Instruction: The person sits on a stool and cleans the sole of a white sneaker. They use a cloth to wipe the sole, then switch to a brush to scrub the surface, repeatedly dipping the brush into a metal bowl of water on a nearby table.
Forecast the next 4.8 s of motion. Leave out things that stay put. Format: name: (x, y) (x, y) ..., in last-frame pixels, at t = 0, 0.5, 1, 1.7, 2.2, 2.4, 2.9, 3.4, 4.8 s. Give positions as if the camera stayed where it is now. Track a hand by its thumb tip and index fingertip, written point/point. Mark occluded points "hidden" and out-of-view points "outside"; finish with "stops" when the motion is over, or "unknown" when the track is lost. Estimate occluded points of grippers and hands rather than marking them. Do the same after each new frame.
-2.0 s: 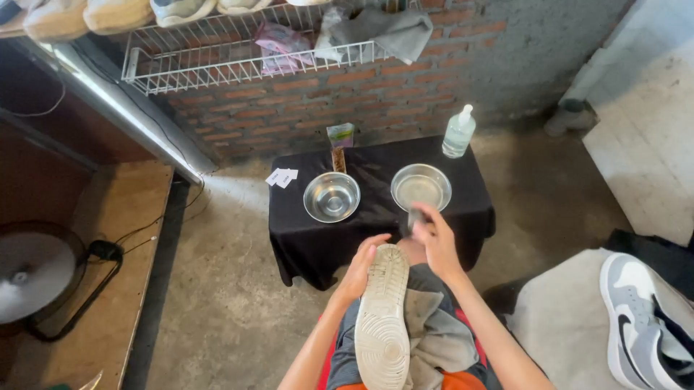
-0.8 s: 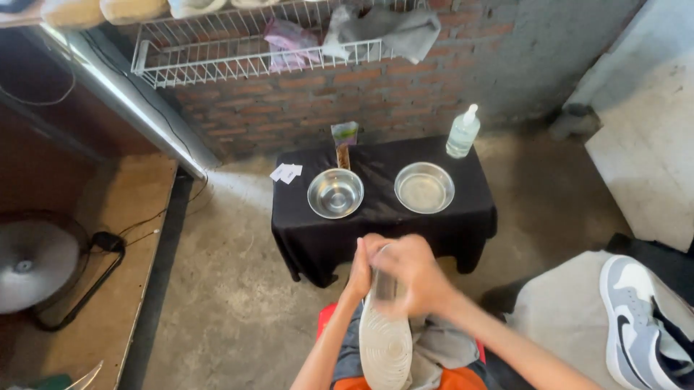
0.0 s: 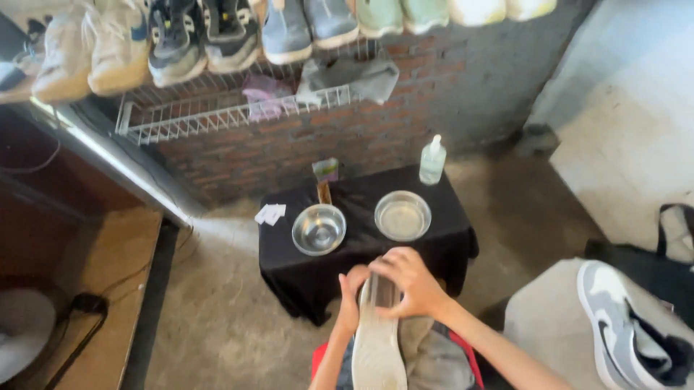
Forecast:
white sneaker with cream sole: (378, 344) (378, 358) (378, 364) (379, 360) (375, 300) (369, 276) (386, 300) stops
dark scrubbing brush: (383, 290) (377, 310) (377, 318) (395, 298) (386, 250) (384, 240) (389, 263) (387, 253) (464, 208)
left hand: (341, 278)/(379, 277) (344, 277)/(378, 280) (344, 275)/(378, 275) (386, 315)/(384, 274) (377, 270)/(369, 231) (372, 255)/(371, 218) (372, 269)/(383, 237) (375, 247)/(379, 239) (372, 252)/(376, 243)
right hand: (373, 308)/(372, 268) (365, 329)/(367, 286) (366, 343)/(359, 291) (383, 321)/(393, 274) (375, 268)/(389, 222) (370, 259)/(387, 212) (377, 286)/(384, 237) (376, 275)/(383, 228) (448, 206)/(473, 198)

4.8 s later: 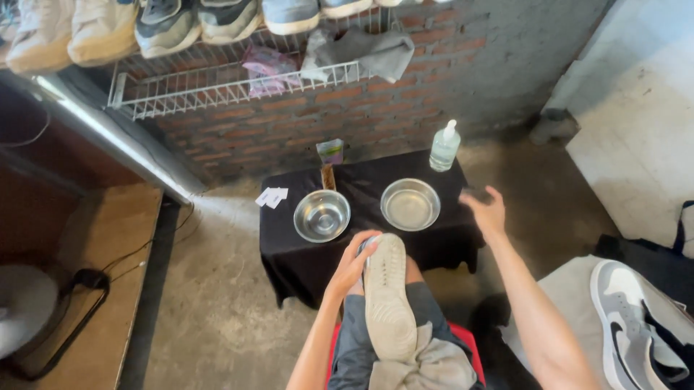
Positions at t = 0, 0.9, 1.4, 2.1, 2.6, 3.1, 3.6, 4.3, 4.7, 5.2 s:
white sneaker with cream sole: (388, 297) (391, 294) (367, 261) (376, 285) (377, 296) (380, 297) (378, 284) (377, 284) (376, 275) (378, 283)
dark scrubbing brush: (475, 196) (457, 209) stops
light grey wiping cloth: (425, 366) (425, 366) (415, 351) (407, 326) (379, 276) (378, 261) (414, 341) (437, 333) (395, 297) (421, 334)
left hand: (376, 241)/(381, 232) (385, 247)/(383, 233) (360, 218)/(357, 204) (369, 241)/(366, 226) (361, 247)/(357, 228) (364, 247)/(365, 231) (362, 241)/(360, 226) (359, 242)/(357, 225) (365, 242)/(363, 225) (364, 238)/(363, 222)
right hand: (458, 193)/(485, 185) (435, 274)/(436, 265) (395, 378)/(403, 372) (397, 325)/(379, 308) (375, 276)/(369, 258) (384, 268)/(376, 237) (425, 331)/(396, 321) (431, 351)/(423, 345) (399, 302)/(378, 271) (447, 333)/(415, 311)

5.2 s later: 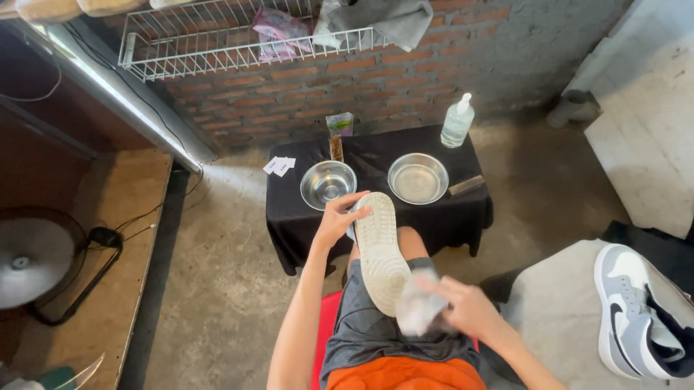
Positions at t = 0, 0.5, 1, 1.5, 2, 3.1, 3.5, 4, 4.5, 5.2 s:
light grey wiping cloth: (421, 304) (420, 314) (400, 272) (409, 267) (400, 303) (406, 314) (395, 246) (428, 333) (420, 324) (382, 253)
left hand: (370, 210)/(370, 194) (372, 208)/(372, 194) (381, 232)/(367, 200) (369, 227)/(357, 198) (373, 227)/(363, 198) (371, 225)/(363, 199) (376, 226)/(369, 199) (371, 224)/(364, 197) (370, 225)/(362, 198) (376, 238)/(365, 202)
right hand: (447, 308)/(417, 284) (401, 348)/(400, 305) (396, 275)/(396, 251) (433, 274)/(417, 250) (411, 310)/(384, 290) (406, 334)/(369, 318) (416, 251)/(408, 226) (452, 326)/(416, 321) (434, 337)/(393, 331) (397, 264)/(375, 238)

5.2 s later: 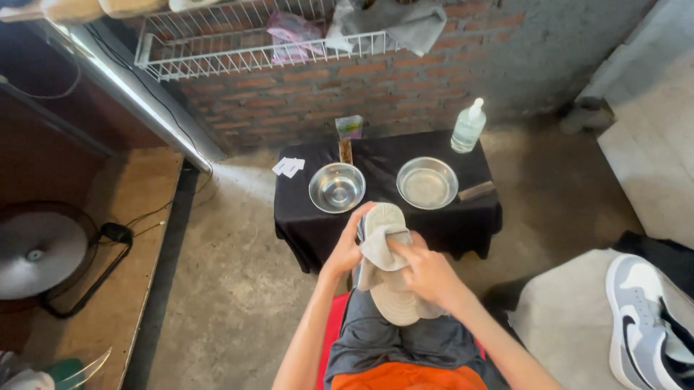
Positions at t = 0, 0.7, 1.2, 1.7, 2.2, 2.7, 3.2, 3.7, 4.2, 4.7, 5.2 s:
dark scrubbing brush: (476, 192) (476, 192) (475, 188) (402, 257) (394, 251) (418, 177) (426, 177) (437, 164) (428, 168) (414, 185) (387, 239)
light grey wiping cloth: (390, 256) (431, 349) stops
left hand: (385, 241)/(375, 204) (375, 229)/(363, 198) (376, 230)/(372, 200) (379, 240)/(376, 208) (382, 247)/(379, 213) (384, 247)/(380, 214) (384, 247)/(380, 214) (383, 246)/(378, 210) (383, 245)/(376, 208) (378, 237)/(377, 210) (374, 232)/(376, 210)
right hand: (405, 268)/(383, 241) (456, 206)/(467, 193) (458, 197)/(487, 175) (399, 292)/(396, 237) (391, 282)/(379, 237) (408, 191)/(428, 163) (413, 191)/(435, 166) (420, 169)/(450, 152) (413, 179)/(440, 157) (398, 204)/(425, 171) (381, 267)/(382, 222)

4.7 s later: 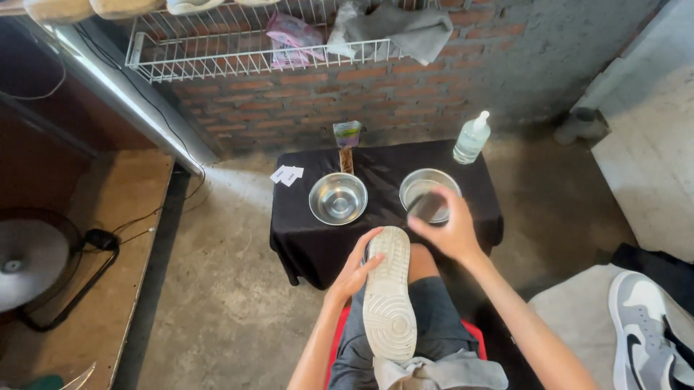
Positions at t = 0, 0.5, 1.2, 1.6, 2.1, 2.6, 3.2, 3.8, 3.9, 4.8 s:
dark scrubbing brush: (426, 206) (398, 261) (413, 234) (402, 255) (414, 242) (404, 264) (423, 229) (417, 236) (408, 250) (410, 226)
right hand: (405, 221)/(433, 187) (387, 286)/(389, 240) (403, 257)/(408, 211) (389, 285)/(386, 237) (404, 260)/(405, 221) (396, 286)/(399, 244) (407, 250)/(422, 208) (400, 257)/(412, 211) (391, 275)/(402, 228) (395, 247)/(405, 201)

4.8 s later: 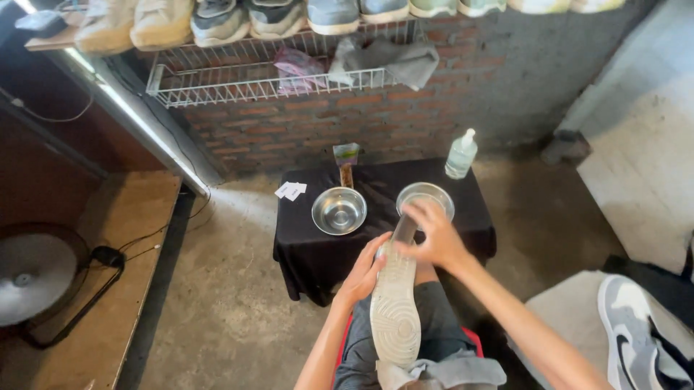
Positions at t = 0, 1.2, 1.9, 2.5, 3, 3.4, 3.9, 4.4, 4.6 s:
dark scrubbing brush: (406, 229) (386, 269) (398, 250) (395, 259) (398, 265) (390, 276) (398, 251) (411, 251) (404, 253)
left hand: (384, 256)/(390, 234) (399, 290)/(375, 224) (400, 279)/(378, 227) (397, 284)/(383, 234) (396, 298)/(386, 243) (392, 301)/(382, 247) (395, 301)/(385, 246) (393, 299)/(386, 248) (389, 298)/(382, 249)
right hand: (393, 249)/(401, 206) (379, 294)/(371, 249) (390, 271)/(389, 225) (386, 283)/(383, 235) (386, 286)/(388, 238) (382, 301)/(375, 253) (380, 265)/(402, 228) (392, 256)/(425, 232) (385, 261)/(415, 236)

